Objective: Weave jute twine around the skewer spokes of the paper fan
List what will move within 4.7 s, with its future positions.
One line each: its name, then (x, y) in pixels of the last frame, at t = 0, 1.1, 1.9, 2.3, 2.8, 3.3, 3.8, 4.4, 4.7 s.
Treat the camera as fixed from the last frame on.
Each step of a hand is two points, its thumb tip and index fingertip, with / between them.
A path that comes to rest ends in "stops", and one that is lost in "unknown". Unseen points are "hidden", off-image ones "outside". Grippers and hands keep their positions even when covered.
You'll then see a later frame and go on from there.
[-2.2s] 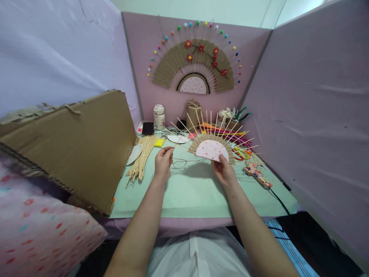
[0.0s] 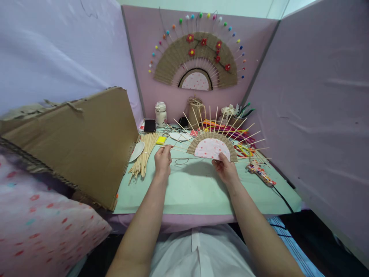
pink paper fan with skewer spokes: (213, 143) (214, 143) (215, 142) (216, 142) (220, 137) (188, 126) (177, 129) (181, 130) (180, 130)
floral hot glue gun: (259, 172) (259, 172) (259, 172) (259, 172) (259, 172) (259, 172) (259, 172) (259, 168) (281, 160)
jute twine strand: (181, 161) (182, 161) (183, 161) (185, 161) (217, 160) stops
left hand: (171, 144)/(171, 148) (175, 147)/(172, 148) (177, 148)/(176, 147) (180, 148)/(174, 144) (204, 156)/(208, 140) (198, 132)/(195, 126) (183, 135)/(180, 134) (190, 138)/(185, 135) (189, 138)/(185, 135)
right hand: (219, 152)/(221, 149) (220, 152)/(222, 150) (221, 151)/(223, 150) (222, 151)/(223, 150) (223, 146)/(226, 142) (213, 160)/(211, 150) (263, 174)/(268, 169) (260, 173)/(261, 168) (273, 167)/(271, 163)

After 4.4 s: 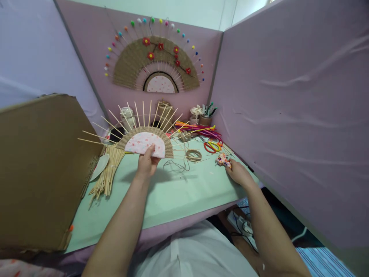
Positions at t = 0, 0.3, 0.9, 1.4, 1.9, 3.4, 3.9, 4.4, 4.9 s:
floral hot glue gun: (225, 162) (238, 152) (194, 177) (203, 172) (218, 174) (200, 173) stops
right hand: (227, 166)/(228, 161) (234, 159)/(233, 155) (191, 186)/(191, 188) (199, 180)/(201, 185) (212, 185)/(215, 191) (195, 181)/(199, 194) stops

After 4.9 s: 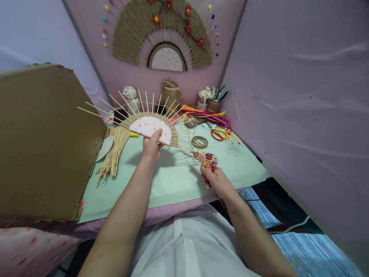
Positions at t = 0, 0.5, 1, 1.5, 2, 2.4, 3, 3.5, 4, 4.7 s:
pink paper fan with skewer spokes: (151, 122) (150, 123) (147, 120) (147, 118) (151, 119) (151, 118) (152, 119) (155, 121) (156, 121) (168, 135)
floral hot glue gun: (207, 159) (206, 161) (239, 151) (235, 153) (231, 156) stops
jute twine strand: (182, 152) (182, 152) (182, 152) (182, 152) (193, 155) (193, 155) (191, 156) (191, 156) (192, 156) (187, 164)
left hand: (162, 129)/(159, 129) (162, 128)/(158, 129) (159, 126)/(154, 124) (160, 126)/(152, 122) (161, 127)/(155, 124) (161, 127)/(155, 124) (160, 127)/(155, 125) (161, 127)/(157, 125) (161, 127)/(158, 126) (161, 132)/(171, 129)
right hand: (200, 168)/(204, 179) (200, 169)/(204, 181) (230, 156)/(231, 154) (218, 147)/(220, 138) (207, 138)/(205, 141) (203, 142)/(201, 145) (199, 144)/(198, 146) (198, 144)/(197, 145) (203, 141)/(201, 143) (184, 133)/(180, 136)

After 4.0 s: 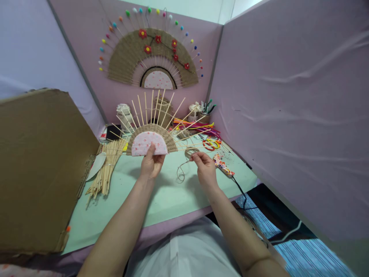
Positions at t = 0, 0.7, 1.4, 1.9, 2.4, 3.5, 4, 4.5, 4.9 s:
pink paper fan with skewer spokes: (149, 136) (161, 149) (173, 123) (182, 126) (183, 128) (185, 130) stops
jute twine strand: (182, 170) (179, 177) (156, 183) (154, 176) stops
left hand: (154, 142)/(151, 141) (155, 147)/(164, 143) (154, 147)/(157, 146) (140, 143)/(138, 142) (145, 144)/(142, 143) (144, 147)/(140, 145) (144, 148)/(139, 142) (145, 143)/(142, 141) (144, 143)/(142, 142)
right hand: (194, 154)/(193, 155) (176, 147)/(172, 150) (181, 130)/(183, 128) (190, 134)/(194, 133) (191, 137)/(195, 135) stops

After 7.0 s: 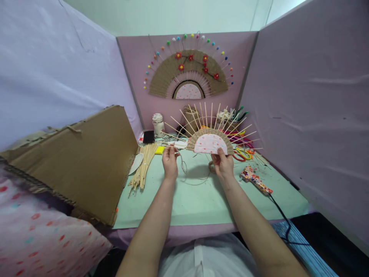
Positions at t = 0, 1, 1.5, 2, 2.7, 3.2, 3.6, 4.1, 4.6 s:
pink paper fan with skewer spokes: (211, 138) (225, 135) (241, 137) (244, 141) (217, 145) (222, 145) (220, 146) (216, 148) (215, 149)
jute twine strand: (184, 167) (178, 172) (180, 169) (181, 171) (181, 171) (180, 166) stops
left hand: (173, 146)/(173, 148) (179, 155)/(170, 150) (179, 153)/(172, 151) (181, 155)/(175, 154) (182, 156)/(178, 155) (154, 154)/(156, 156) (175, 150)/(173, 152) stops
right hand: (219, 148)/(223, 146) (230, 145)/(239, 144) (248, 148)/(257, 145) (252, 151)/(257, 149) (225, 155)/(229, 154) (230, 156)/(234, 155) (229, 157)/(234, 156) (225, 160)/(229, 157) (223, 160)/(228, 157)

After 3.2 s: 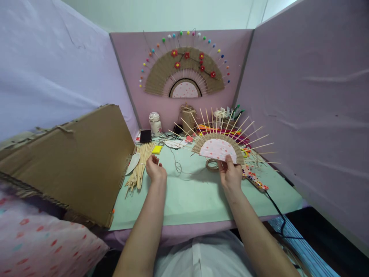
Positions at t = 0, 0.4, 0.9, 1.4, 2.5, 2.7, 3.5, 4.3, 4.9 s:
pink paper fan with skewer spokes: (219, 144) (217, 145) (214, 147) (212, 148) (205, 148) (190, 147) (190, 182) (187, 183) (188, 184)
jute twine strand: (177, 165) (179, 163) (179, 164) (178, 165) (171, 156) (178, 155) (206, 152) (202, 150) (199, 149)
left hand: (151, 154)/(153, 156) (172, 150)/(171, 152) (174, 150)/(174, 152) (173, 150)/(172, 153) (191, 150)/(189, 149) (177, 141)/(175, 142) (192, 159)/(188, 158) (188, 161)/(187, 157) (196, 143)/(192, 142)
right hand: (227, 154)/(231, 153) (226, 156)/(230, 154) (222, 158)/(226, 155) (220, 159)/(225, 156) (209, 161)/(214, 156) (198, 171)/(202, 165) (202, 135)/(199, 131) (198, 140)/(200, 141) (197, 142)/(198, 142)

